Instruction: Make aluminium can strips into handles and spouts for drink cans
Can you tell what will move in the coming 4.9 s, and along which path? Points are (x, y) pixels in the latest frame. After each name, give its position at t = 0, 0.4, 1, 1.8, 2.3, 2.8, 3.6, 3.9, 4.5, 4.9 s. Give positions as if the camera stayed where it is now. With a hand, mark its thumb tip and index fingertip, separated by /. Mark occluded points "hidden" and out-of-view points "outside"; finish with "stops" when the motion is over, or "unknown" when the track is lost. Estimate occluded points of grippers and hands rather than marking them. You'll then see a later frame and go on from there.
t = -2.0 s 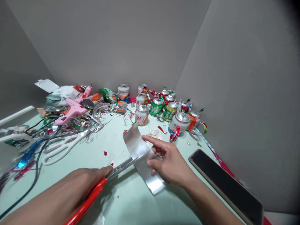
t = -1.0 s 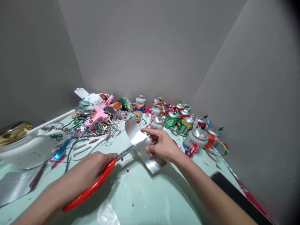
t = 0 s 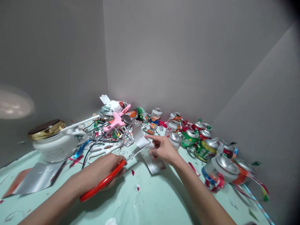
scissors with red and green handles: (125, 162) (125, 162) (123, 158) (122, 151) (128, 158) (134, 167) (125, 163) (126, 159) (134, 167) (133, 167)
silver aluminium can strip: (151, 161) (150, 161) (146, 158) (153, 164) (159, 167) (161, 182) (145, 181) (144, 184) (158, 160) (156, 162)
left hand: (123, 172)/(119, 176) (119, 172)/(116, 178) (118, 171)/(116, 170) (132, 156)/(128, 160) (133, 162)/(134, 160) (142, 174)/(139, 169) (140, 170)/(135, 158) (142, 168)/(137, 157) (135, 175)/(138, 157) (132, 169)/(138, 165)
right hand: (150, 154)/(144, 136) (149, 155)/(141, 137) (146, 153)/(142, 133) (152, 152)/(154, 146) (158, 151)/(163, 150) (156, 176)/(156, 155) (148, 176)/(147, 162) (143, 173)/(148, 177) (164, 145)/(164, 155) (162, 148)/(162, 159)

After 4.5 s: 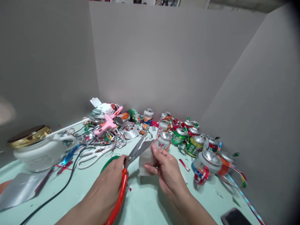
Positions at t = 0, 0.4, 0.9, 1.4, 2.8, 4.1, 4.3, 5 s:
scissors with red and green handles: (125, 168) (124, 168) (123, 168) (119, 161) hidden (123, 168) (123, 168) (117, 157)
silver aluminium can strip: (147, 159) (145, 160) (145, 161) (134, 183) (160, 142) (155, 146) (155, 146) (149, 153)
left hand: (125, 176)/(129, 158) (122, 170)/(129, 166) (123, 179)/(127, 173) (132, 171)/(127, 162) unknown
right hand: (152, 144)/(153, 154) (150, 147)/(151, 157) (147, 146)/(151, 157) (135, 176)/(136, 161) (170, 135)/(167, 135) (164, 135)/(161, 136) (164, 136)/(160, 137) (155, 146)/(152, 145)

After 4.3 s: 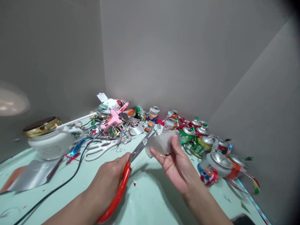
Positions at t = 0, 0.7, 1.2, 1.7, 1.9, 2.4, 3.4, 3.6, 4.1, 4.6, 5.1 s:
scissors with red and green handles: (128, 163) (123, 152) (127, 162) (120, 153) (117, 148) (110, 139) (100, 146) (104, 145) (120, 150) stops
silver aluminium can strip: (162, 143) (155, 150) (151, 161) (140, 150) (136, 145) (137, 156) (128, 143) (130, 140) (148, 129) (145, 131) (145, 131)
left hand: (128, 174)/(133, 172) (125, 163)/(121, 167) (127, 168)/(133, 155) (122, 156)/(127, 158) (115, 157)/(117, 160) (120, 146)/(111, 151) (117, 146)/(110, 140) (120, 145)/(113, 139) (122, 155)/(124, 152) (120, 159)/(126, 145) (116, 164)/(124, 151)
right hand: (172, 134)/(168, 135) (161, 143)/(158, 142) (152, 146)/(153, 153) (140, 138)/(142, 145) (135, 134)/(138, 139) (133, 146)/(136, 145) (134, 132)/(130, 136) (138, 131)/(134, 133) (157, 121)/(154, 122) (153, 122)/(150, 123) (153, 122)/(149, 123)

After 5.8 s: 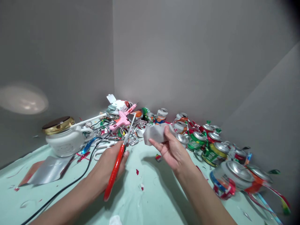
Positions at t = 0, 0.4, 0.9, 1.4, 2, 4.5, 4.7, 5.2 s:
scissors with red and green handles: (124, 145) (121, 145) (127, 156) (120, 145) (121, 148) (126, 148) stops
silver aluminium can strip: (156, 134) (156, 134) (161, 153) (171, 209) (171, 215) (166, 208) (168, 205) (165, 201)
left hand: (128, 152)/(124, 156) (125, 150)/(123, 148) (125, 162)/(124, 153) (120, 148)/(116, 143) (120, 153)/(116, 151) (161, 214)/(166, 213) (159, 218)/(166, 215) (158, 222)/outside
right hand: (165, 126)/(163, 127) (164, 126)/(161, 127) (165, 143)/(162, 144) (167, 196)/(167, 181) (168, 209)/(166, 178) unknown

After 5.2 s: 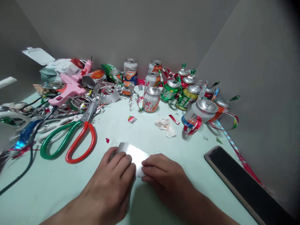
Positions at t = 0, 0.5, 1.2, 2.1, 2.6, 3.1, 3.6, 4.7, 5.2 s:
silver aluminium can strip: (135, 158) (135, 159) (136, 161) (135, 160) (132, 159) (130, 158) (125, 163) (134, 161) (131, 159)
crumpled white tissue: (166, 127) (166, 127) (166, 127) (161, 123) (138, 153) (137, 161) (115, 156) (133, 123) (144, 124)
left hand: (129, 177)/(134, 177) (130, 174)/(138, 175) (133, 177)/(138, 181) (125, 184)/(141, 175) (133, 193)/(142, 171) (130, 205)/(142, 171) (137, 203)/(141, 172) (134, 185)/(143, 172) (125, 186)/(137, 170)
right hand: (145, 176)/(140, 178) (150, 175)/(142, 174) (153, 175)/(148, 169) (165, 132)/(158, 124) (146, 168)/(134, 170) (149, 163)/(137, 160) (127, 154)/(116, 160) (142, 121)/(134, 122) (150, 171)/(137, 167)

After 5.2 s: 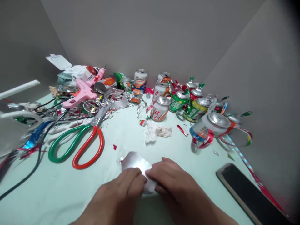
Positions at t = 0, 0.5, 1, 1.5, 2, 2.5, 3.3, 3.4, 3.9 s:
silver aluminium can strip: (140, 170) (142, 174) (144, 175) (143, 174) (143, 174) (144, 174) (144, 174) (144, 175) (145, 169)
left hand: (133, 201)/(146, 184) (127, 184)/(143, 184) (125, 190)/(150, 182) (132, 182)/(135, 180) (132, 181)/(135, 182) (132, 181)/(136, 182) (133, 186)/(137, 189) (133, 185)/(139, 185) (122, 163)/(125, 162)
right hand: (160, 186)/(147, 180) (158, 188)/(149, 194) (157, 191)/(150, 198) (157, 192)/(150, 196) (158, 192)/(151, 196) (158, 191)/(150, 195) (158, 192)/(151, 197) (159, 192)/(151, 197) (162, 187)/(154, 190)

